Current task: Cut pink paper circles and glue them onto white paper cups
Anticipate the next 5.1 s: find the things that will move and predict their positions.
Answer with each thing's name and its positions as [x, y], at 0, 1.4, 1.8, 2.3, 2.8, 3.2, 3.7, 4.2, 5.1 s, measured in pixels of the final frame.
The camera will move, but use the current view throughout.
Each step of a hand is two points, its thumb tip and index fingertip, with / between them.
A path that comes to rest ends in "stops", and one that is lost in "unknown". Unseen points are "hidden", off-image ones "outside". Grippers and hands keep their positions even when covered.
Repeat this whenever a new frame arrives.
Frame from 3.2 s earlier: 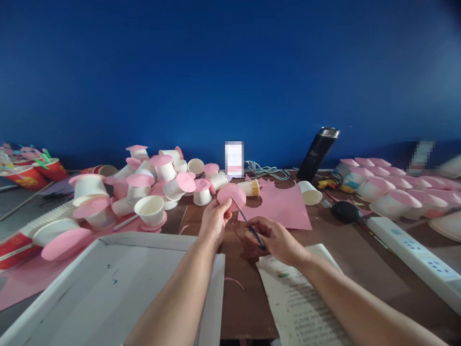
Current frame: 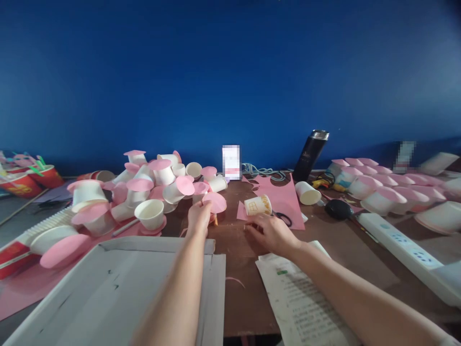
pink paper circle: [215, 203] [209, 192] [230, 199] [245, 212] [244, 227] [248, 235] stops
white pen with orange cap: [215, 220] [230, 225] [272, 212] [277, 217] [276, 221] [296, 200] [280, 204] [260, 206] [260, 206]
pink paper sheet with cutouts: [281, 201] [281, 201] [281, 201] [281, 201] [281, 201] [281, 201] [281, 201] [281, 201] [253, 197]
left hand: [214, 202]/[213, 202] [207, 191]/[207, 193] [229, 198]/[227, 203] [247, 212]/[247, 211] [244, 229]/[246, 224] [243, 231]/[244, 217] [243, 217]/[244, 209] [241, 217]/[244, 212] [246, 222]/[251, 219]
right hand: [249, 226]/[248, 225] [230, 220]/[223, 217] [266, 203]/[264, 208] [258, 215]/[262, 223] [258, 218]/[264, 229] [287, 192]/[287, 205] [275, 205]/[272, 209] [271, 202]/[267, 198] [260, 222]/[252, 214]

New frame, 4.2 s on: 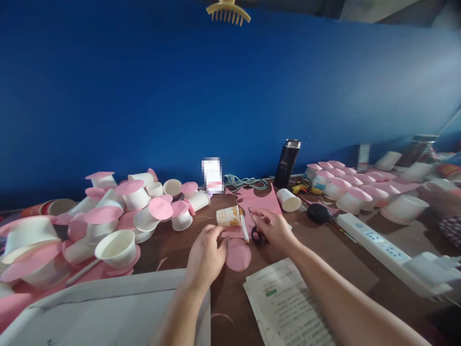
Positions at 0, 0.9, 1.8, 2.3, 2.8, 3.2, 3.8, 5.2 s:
white and purple glue stick: hidden [256, 220] [263, 223] [260, 227] [260, 219] [254, 223] [259, 238] [251, 231]
pink paper sheet with cutouts: [259, 204] [237, 212] [243, 210] [250, 209] stops
left hand: [225, 237]/[228, 230] [231, 242]/[235, 237] [220, 234]/[226, 227] [230, 246]/[236, 249] [225, 258]/[235, 259] [226, 259]/[233, 247] [231, 268]/[231, 264] [234, 247]/[232, 254]
right hand: [255, 216]/[250, 211] [245, 238]/[237, 230] [264, 224]/[267, 225] [266, 220]/[257, 223] [259, 213]/[256, 217] [251, 225]/[251, 223] [255, 230]/[252, 236] [252, 223]/[248, 230]

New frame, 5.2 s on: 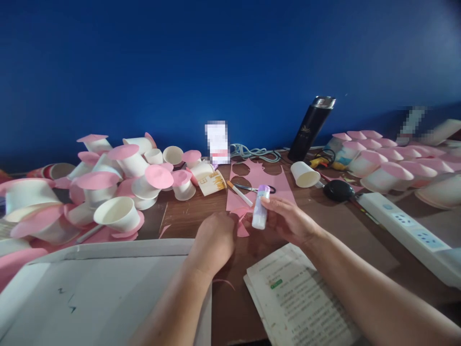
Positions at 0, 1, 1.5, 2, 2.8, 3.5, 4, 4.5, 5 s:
white and purple glue stick: [261, 207] [244, 209] [248, 212] [248, 208] [249, 206] [247, 208] [255, 206] [243, 215] [267, 194]
right hand: [262, 198]/[257, 205] [242, 217]/[244, 215] [246, 220]/[252, 220] [244, 215]/[248, 213] [243, 215]/[249, 214] [243, 215]/[250, 214] [249, 211]/[255, 208] [240, 226]/[252, 225] [267, 190]/[264, 194]

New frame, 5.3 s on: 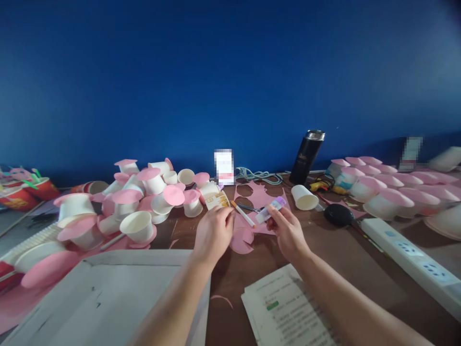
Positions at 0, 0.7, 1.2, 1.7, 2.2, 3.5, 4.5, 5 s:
purple glue cap: hidden hidden [242, 183] [242, 223] [237, 224] [222, 236] stops
white cup with pink disc: [210, 191] hidden hidden hidden hidden [221, 169] [204, 190] [216, 179]
left hand: [234, 212]/[235, 209] [229, 187]/[224, 183] [243, 186]/[241, 183] [241, 228]/[243, 221] [239, 227]/[237, 223] [219, 172]/[217, 173] [196, 209]/[192, 208] [213, 186]/[214, 190]
right hand: [270, 206]/[269, 213] [265, 209]/[264, 215] [270, 208]/[269, 212] [268, 214]/[269, 214] [264, 215]/[266, 216] [268, 212]/[270, 216] [274, 207]/[275, 213] [263, 214]/[267, 217]

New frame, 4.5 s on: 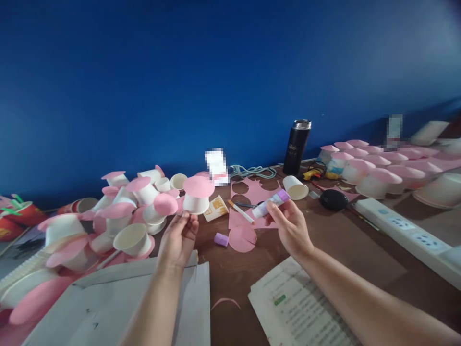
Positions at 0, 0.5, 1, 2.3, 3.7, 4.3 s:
white and purple glue stick: [270, 204] [264, 208] [261, 210] [261, 211] [268, 206] [267, 219]
paper cup with yellow print: [215, 209] [215, 209] [215, 209] [214, 213] [200, 236] [200, 236]
white cup with pink disc: [197, 194] [209, 181] [207, 188] [204, 193] stops
left hand: [191, 214]/[187, 214] [207, 189]/[208, 192] [213, 191]/[210, 186] [213, 223]/[209, 207] [213, 216]/[208, 204] [235, 237]/[235, 247]
right hand: [269, 202]/[271, 208] [259, 211]/[263, 213] [257, 213]/[261, 216] [256, 213]/[258, 213] [264, 200]/[267, 209] [258, 216]/[264, 205]

